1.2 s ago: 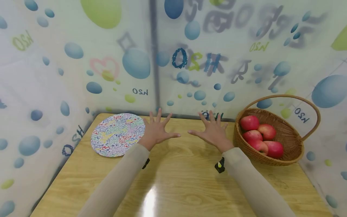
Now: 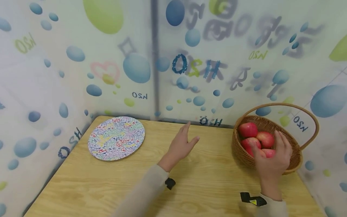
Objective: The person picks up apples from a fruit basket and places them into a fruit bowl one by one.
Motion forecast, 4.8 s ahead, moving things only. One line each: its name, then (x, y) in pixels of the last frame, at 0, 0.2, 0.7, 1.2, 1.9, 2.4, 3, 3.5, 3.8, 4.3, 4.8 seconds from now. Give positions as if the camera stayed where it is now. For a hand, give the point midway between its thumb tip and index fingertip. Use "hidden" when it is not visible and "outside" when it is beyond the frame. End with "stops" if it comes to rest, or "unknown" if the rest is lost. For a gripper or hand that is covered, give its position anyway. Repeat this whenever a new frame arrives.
wicker basket with handle: (268, 145) (268, 145) (268, 145) (268, 145) (269, 144) (266, 143) (260, 142) (253, 140) (248, 139) (237, 136) (226, 134)
red apple: (259, 154) (259, 154) (259, 154) (259, 154) (257, 155) (254, 154) (248, 153) (243, 152) (237, 151) (227, 149) (217, 149)
red apple: (248, 130) (248, 130) (248, 130) (248, 130) (249, 129) (246, 128) (240, 128) (234, 127) (229, 127) (219, 124) (209, 123)
left hand: (192, 129) (199, 129) (216, 133) (225, 134) (233, 136) (231, 136) (225, 137) (220, 137) (215, 137) (205, 135) (195, 135)
right hand: (262, 137) (281, 138) (305, 147) (304, 154) (298, 156) (294, 156) (288, 154) (281, 151) (275, 149) (264, 146) (253, 144)

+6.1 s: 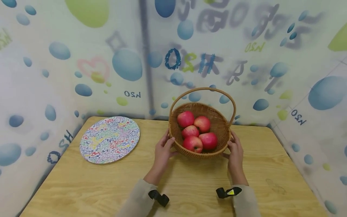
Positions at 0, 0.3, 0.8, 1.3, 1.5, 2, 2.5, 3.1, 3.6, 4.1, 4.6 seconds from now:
red apple: (192, 145) (190, 145) (192, 145) (192, 145) (192, 145) (194, 145) (194, 145) (194, 144) (194, 143) (190, 131) (176, 128)
left hand: (168, 133) (166, 133) (166, 131) (189, 133) (195, 136) (196, 136) (196, 141) (195, 142) (195, 139) (188, 124) (172, 121)
right hand: (228, 136) (226, 133) (227, 130) stops

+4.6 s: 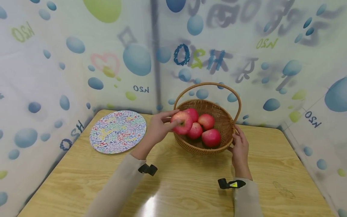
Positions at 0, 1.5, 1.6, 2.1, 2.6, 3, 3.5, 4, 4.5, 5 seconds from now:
red apple: (181, 123) (144, 118) (144, 119) (142, 122) (138, 126) stops
left hand: (177, 116) (136, 112) (136, 113) (133, 117) (130, 119) (128, 119) (128, 119) (128, 119) (131, 122) (130, 121)

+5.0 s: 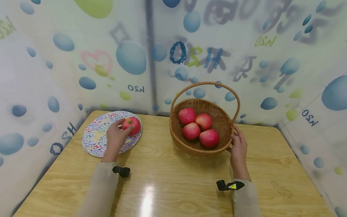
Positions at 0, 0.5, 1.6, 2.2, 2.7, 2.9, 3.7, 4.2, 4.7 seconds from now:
left hand: (125, 122) (126, 120) (171, 114) (190, 114) (188, 112) (189, 113) (193, 113) stops

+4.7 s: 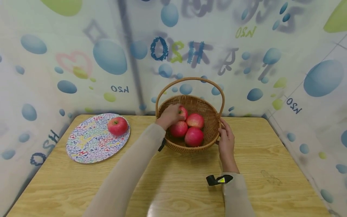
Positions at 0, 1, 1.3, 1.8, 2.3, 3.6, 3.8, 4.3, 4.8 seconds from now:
red apple: (181, 113) (183, 108) (181, 109) (179, 114) (160, 117) (104, 113) (101, 115) (97, 120) (95, 124)
left hand: (181, 111) (182, 104) (181, 105) (177, 111) (158, 116) (102, 108) (98, 110) (93, 114) (91, 118)

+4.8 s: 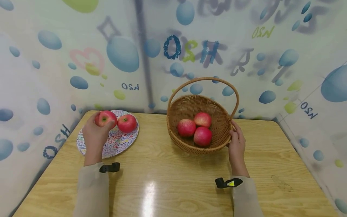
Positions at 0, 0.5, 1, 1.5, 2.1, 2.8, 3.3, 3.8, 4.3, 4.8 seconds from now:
left hand: (102, 115) (102, 120) (103, 120) (102, 121) (103, 121) (102, 120) (100, 114) (104, 106) (129, 108) (145, 112)

